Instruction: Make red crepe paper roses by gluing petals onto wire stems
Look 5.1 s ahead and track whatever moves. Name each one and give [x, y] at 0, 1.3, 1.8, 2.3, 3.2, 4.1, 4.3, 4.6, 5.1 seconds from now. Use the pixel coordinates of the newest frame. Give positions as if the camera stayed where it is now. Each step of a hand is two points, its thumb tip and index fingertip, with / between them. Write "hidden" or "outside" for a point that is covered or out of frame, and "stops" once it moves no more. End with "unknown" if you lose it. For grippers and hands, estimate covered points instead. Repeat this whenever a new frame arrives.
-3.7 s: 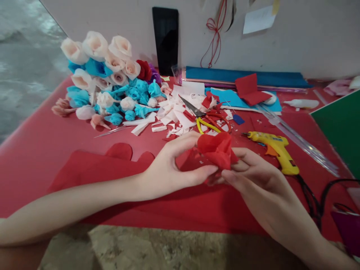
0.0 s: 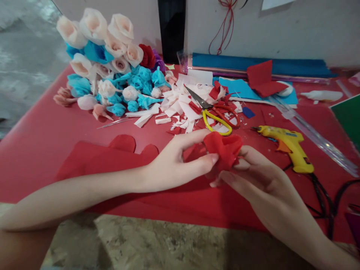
red crepe paper rose on a wire stem: [223, 150] [221, 137] [218, 142] [210, 150] [219, 167] [219, 173] [217, 172] [215, 171] [215, 166]
left hand: [220, 155]/[229, 153] [220, 160]/[225, 150] [218, 164]/[225, 162] [225, 173]/[225, 173] [226, 181]/[235, 166] [224, 178]/[228, 172] [224, 178]/[226, 171] [222, 176]/[223, 170] [218, 171]/[219, 165]
right hand: [221, 172]/[219, 162] [226, 163]/[216, 156] [228, 163]/[221, 168] [230, 169]/[227, 178] [243, 179]/[232, 172] [239, 179]/[232, 179] [239, 179]/[233, 182] [234, 176]/[228, 175] [302, 142]/[293, 127]

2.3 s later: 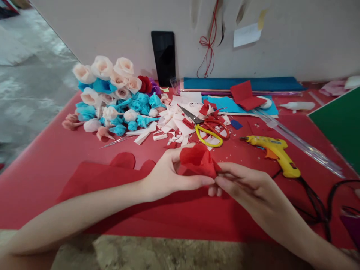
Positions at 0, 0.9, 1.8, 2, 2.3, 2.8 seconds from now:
red crepe paper rose on a wire stem: [199, 163] [209, 178] [212, 183] [210, 183] [208, 181] [208, 177]
left hand: [211, 183]/[211, 183] [214, 190]/[222, 176] [215, 188]/[219, 181] [216, 188]/[218, 181] [214, 186]/[216, 180] [211, 182]/[213, 176]
right hand: [216, 178]/[214, 187] [230, 187]/[222, 181] [230, 188]/[224, 188] [230, 188]/[226, 191] [226, 186]/[222, 185] [281, 150]/[271, 137]

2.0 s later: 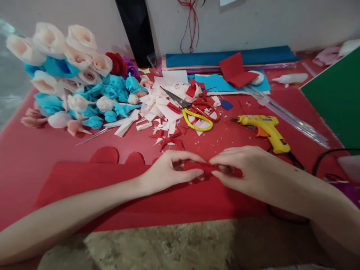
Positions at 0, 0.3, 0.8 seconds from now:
left hand: [204, 173]/[208, 166] [203, 171]/[205, 165] [201, 167]/[203, 161]
right hand: [220, 171]/[216, 174] [216, 169]/[212, 169] [272, 125]/[262, 113]

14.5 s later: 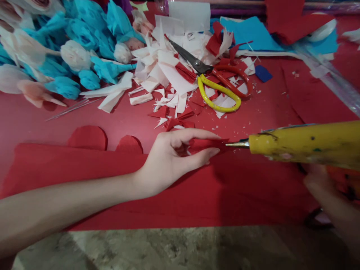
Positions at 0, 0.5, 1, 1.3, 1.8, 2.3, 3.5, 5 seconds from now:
red crepe paper rose on a wire stem: [206, 145] [207, 145] [205, 146] [206, 146] [213, 150] [211, 151] [208, 156] [212, 152]
yellow hot glue gun: hidden hidden [358, 101] [309, 113] [316, 116] stops
left hand: [217, 151]/[221, 140] [216, 151]/[221, 141] [219, 153]/[217, 142] [219, 153]/[218, 141] [219, 156]/[221, 146] [218, 157]/[222, 148] [225, 177]/[230, 141] [219, 165]/[225, 144]

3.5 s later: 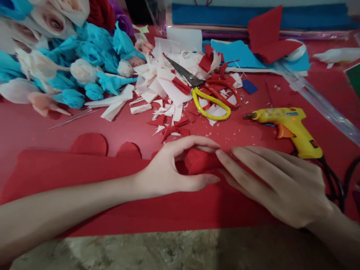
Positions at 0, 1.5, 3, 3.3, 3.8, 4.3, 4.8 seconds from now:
red crepe paper rose on a wire stem: [201, 160] [204, 156] [207, 144] [226, 133] [220, 138] [211, 144] [213, 148]
left hand: [215, 178]/[219, 147] [210, 168]/[215, 149] [214, 164]/[210, 137] [213, 160]/[217, 150] [216, 158]/[210, 152] [215, 164]/[218, 170] [216, 168]/[225, 170]
right hand: [229, 172]/[221, 155] [242, 169]/[226, 161] [219, 163]/[216, 158] [229, 153]/[224, 158] [218, 160]/[215, 156] [216, 163]/[218, 171] [213, 168]/[216, 174]

